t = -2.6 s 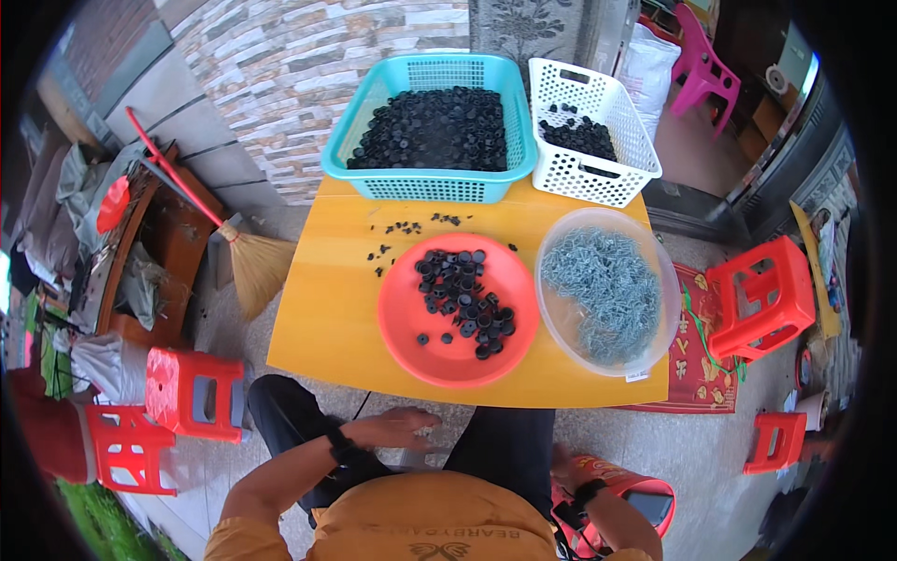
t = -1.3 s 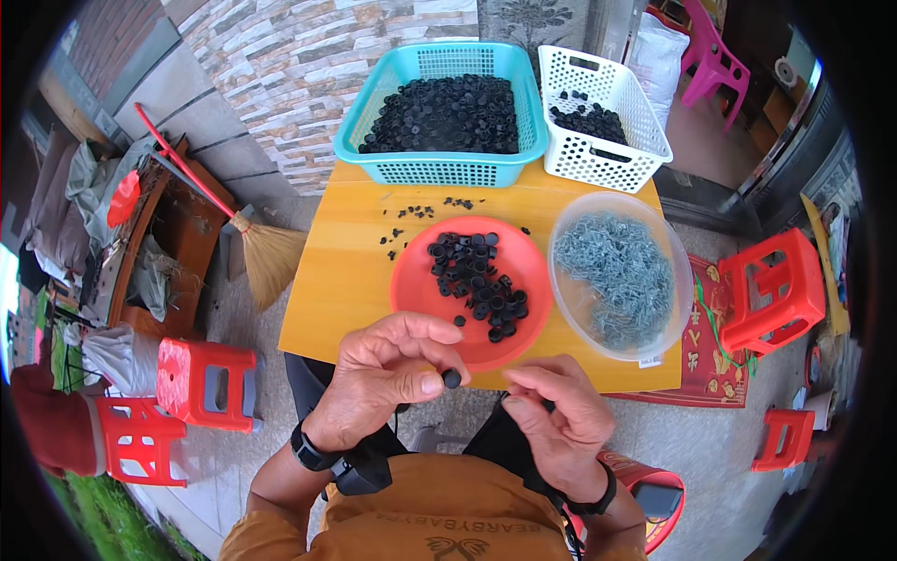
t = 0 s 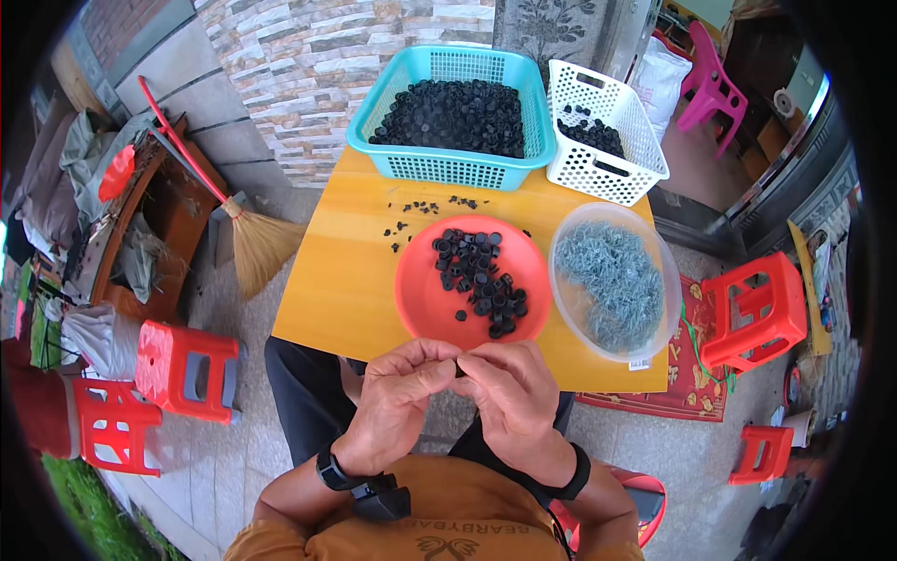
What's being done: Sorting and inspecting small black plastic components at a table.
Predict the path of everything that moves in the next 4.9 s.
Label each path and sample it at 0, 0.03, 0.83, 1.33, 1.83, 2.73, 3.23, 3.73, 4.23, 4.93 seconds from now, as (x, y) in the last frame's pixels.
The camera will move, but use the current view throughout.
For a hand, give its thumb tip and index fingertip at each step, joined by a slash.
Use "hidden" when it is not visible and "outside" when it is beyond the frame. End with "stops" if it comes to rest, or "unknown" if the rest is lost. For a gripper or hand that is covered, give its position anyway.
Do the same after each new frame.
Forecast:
small black plastic cap: (458, 369) (459, 369) (461, 371) (456, 370) (490, 363) (471, 340) (469, 337) (476, 334) (482, 298) (437, 290)
small metal pin: hidden hidden hidden hidden hidden hidden hidden (586, 295) (491, 315) (449, 313)
left hand: (447, 363)/(459, 354) (449, 363)/(460, 354) (451, 373)/(467, 359) (451, 372)/(460, 358) (478, 365)/(489, 356) (460, 342)/(469, 333) (459, 338)/(468, 332) (469, 334)/(476, 328) (482, 311)/(478, 290) (439, 302)/(431, 282)
right hand: (473, 381)/(470, 358) (475, 382)/(469, 358) (485, 369)/(492, 351) (700, 535)/(710, 496) unknown

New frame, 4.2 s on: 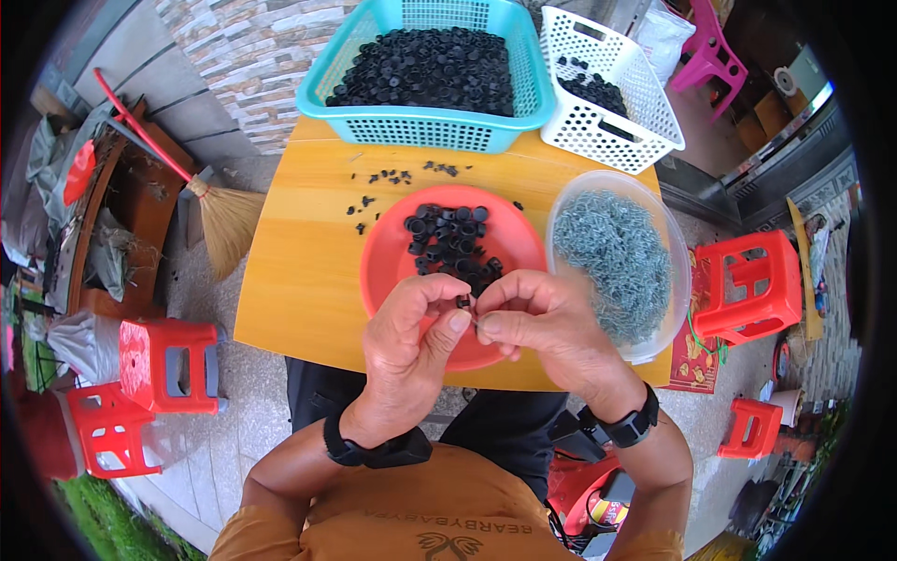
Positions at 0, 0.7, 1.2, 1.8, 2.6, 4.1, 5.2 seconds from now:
small black plastic cap: (462, 300) (408, 286) (413, 295) (423, 336) (430, 352) (401, 330) (391, 327)
small metal pin: (474, 320) (424, 312) (425, 318) (437, 345) (443, 354) (412, 329) (403, 324)
left hand: (463, 316)/(457, 291) (411, 299)/(400, 277) (407, 299)/(412, 283) (414, 342)/(425, 321) (427, 359)/(435, 338) (395, 332)/(403, 319) (383, 328)/(393, 318)
right hand: (489, 319)/(484, 310) (442, 325)/(443, 311) (437, 325)/(443, 317) (447, 352)/(458, 333) (448, 369)/(454, 350) (463, 282)/(445, 272) (435, 289)/(427, 278)

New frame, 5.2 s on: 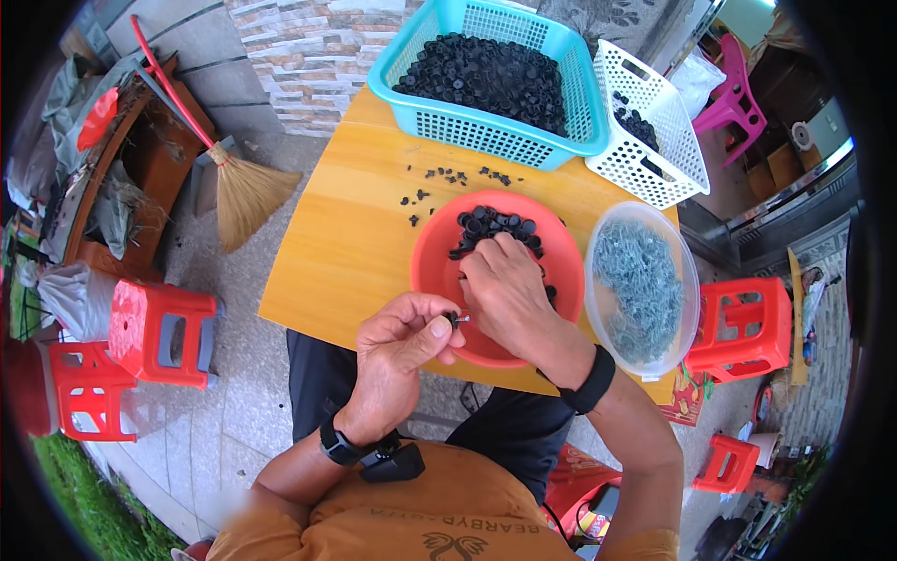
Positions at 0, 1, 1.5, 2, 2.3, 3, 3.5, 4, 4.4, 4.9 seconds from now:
small black plastic cap: (451, 320) (468, 321) (474, 330) (448, 315) (444, 311) (449, 316) (454, 318) (452, 319) stops
small metal pin: (464, 318) (482, 320) (486, 331) (460, 313) (457, 311) (463, 314) (466, 316) (463, 317) stops
black plastic cap with center hole: hidden (496, 323) (510, 337) (457, 251) stops
left hand: (446, 320)/(452, 311) (464, 327)/(470, 311) (468, 333)/(475, 320) (443, 318)/(448, 307) (441, 314)/(444, 304) (446, 316)/(451, 309) (453, 318)/(455, 310) (450, 320)/(452, 312) stops
right hand: (481, 289)/(477, 278) (499, 339)/(505, 319) (519, 340)/(514, 318) (518, 286)/(520, 270) (525, 305)/(518, 292) (543, 310)/(540, 291) (551, 307)/(547, 288) (525, 324)/(514, 303) (543, 325)/(536, 317) (531, 327)/(535, 314)

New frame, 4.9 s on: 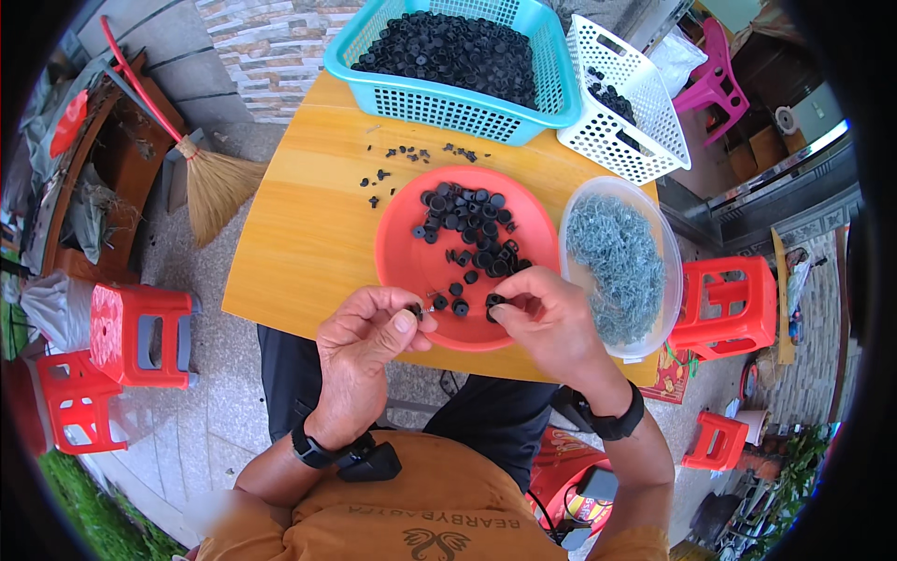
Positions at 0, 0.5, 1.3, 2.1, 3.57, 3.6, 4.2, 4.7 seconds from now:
small black plastic cap: (413, 311) (419, 313) (411, 315) (429, 336) (461, 359) stops
small metal pin: (428, 310) (433, 312) (425, 312) (444, 336) hidden hidden hidden hidden
round black plastic housing: (495, 302) (508, 314) (494, 330) (482, 360) (478, 355) (477, 355) (473, 358) (473, 362)
left hand: (411, 313)/(415, 303) (413, 317)/(420, 305) (406, 316)/(413, 306) (420, 339)/(426, 321) (459, 370)/(456, 346) (459, 371)/(456, 346) (459, 376)/(454, 353) (464, 382)/(457, 353)
right hand: (502, 310)/(505, 297) (520, 320)/(510, 293) (500, 344)/(494, 313) (482, 380)/(483, 345) (484, 371)/(484, 333) (484, 371)/(484, 333) (475, 375)/(484, 343) (476, 382)/(486, 352)

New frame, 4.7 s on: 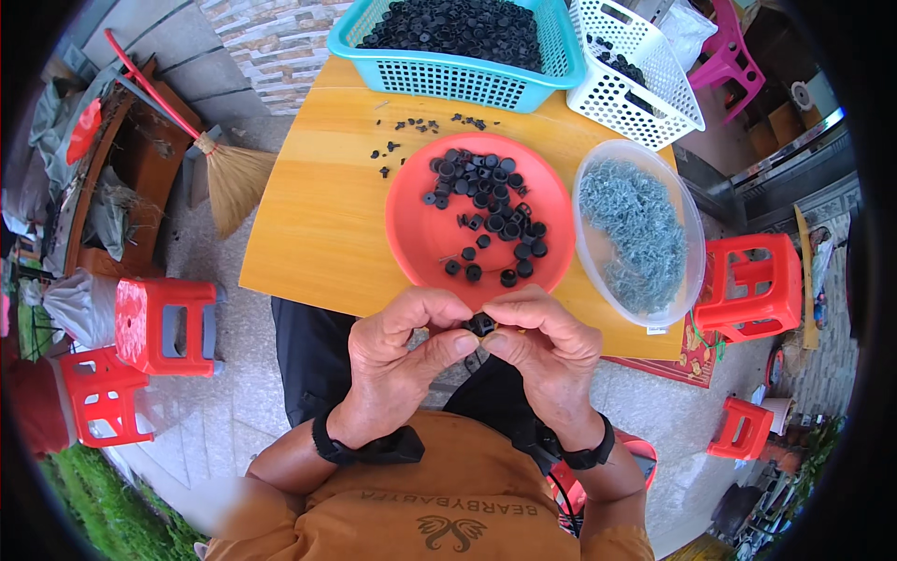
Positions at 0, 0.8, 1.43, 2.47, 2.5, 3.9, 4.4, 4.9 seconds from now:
small black plastic cap: (474, 325) (483, 336) (487, 339) (494, 362) (494, 361) hidden hidden hidden
round black plastic housing: (482, 324) (491, 335) (494, 338) (498, 353) (498, 353) hidden hidden hidden
left hand: (473, 345)/(466, 314) (484, 355)/(481, 311) (493, 364)/(496, 311) (509, 383)/(495, 339) (509, 383)/(496, 340) (485, 307)/(488, 302) (445, 272)/(455, 250) (472, 281)/(479, 269)
right hand: (487, 346)/(495, 312) (498, 349)/(504, 324) (500, 351)/(512, 330) (502, 393)/(527, 341) (496, 397)/(525, 342) (545, 303)/(558, 279) (682, 81)/(695, 63) (629, 223)/(633, 207)

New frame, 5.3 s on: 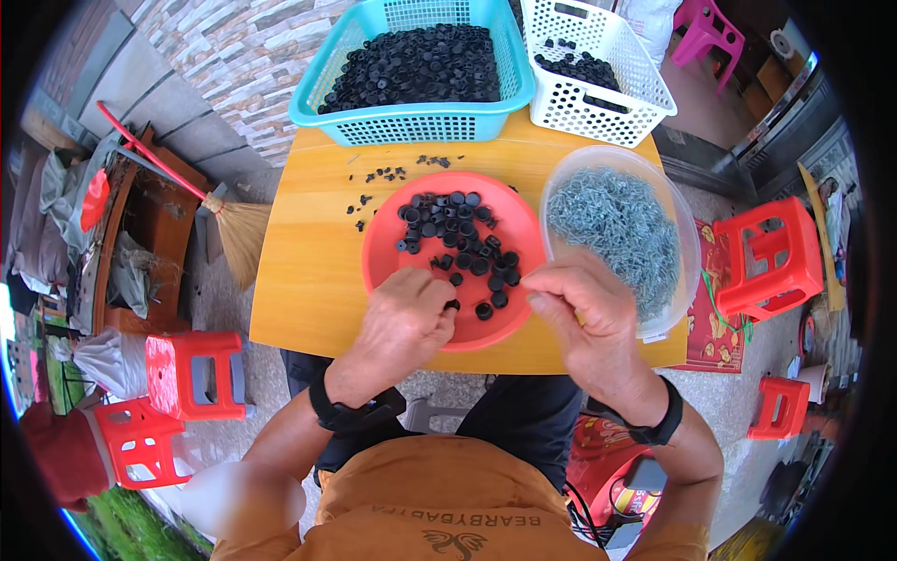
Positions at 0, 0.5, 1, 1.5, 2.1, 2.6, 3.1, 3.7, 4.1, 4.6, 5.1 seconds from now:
small black plastic cap: (451, 306) (452, 311) (425, 316) (422, 326) (386, 283) (359, 297) (369, 304) (381, 311) (406, 330) (421, 339) (420, 342)
small metal pin: hidden hidden hidden hidden hidden hidden hidden hidden (445, 300) (438, 336) (440, 340)
left hand: (442, 308)/(447, 298) (441, 313)/(443, 298) (419, 324)/(424, 303) (417, 327)/(415, 310) (395, 285)/(384, 264) (360, 298)/(365, 284) (368, 305)/(375, 295) (382, 313)/(387, 300) (400, 331)/(410, 314) (415, 340)/(423, 323) (418, 343)/(420, 323)
right hand: (539, 299)/(542, 286) (466, 324)/(471, 304) (451, 327)/(448, 303) (440, 334)/(439, 323) (422, 292)/(414, 275) (458, 297)/(443, 289) (444, 296)/(439, 292) (458, 284)/(449, 274) (455, 314)/(448, 294) (449, 347)/(450, 328) (448, 353)/(452, 337)

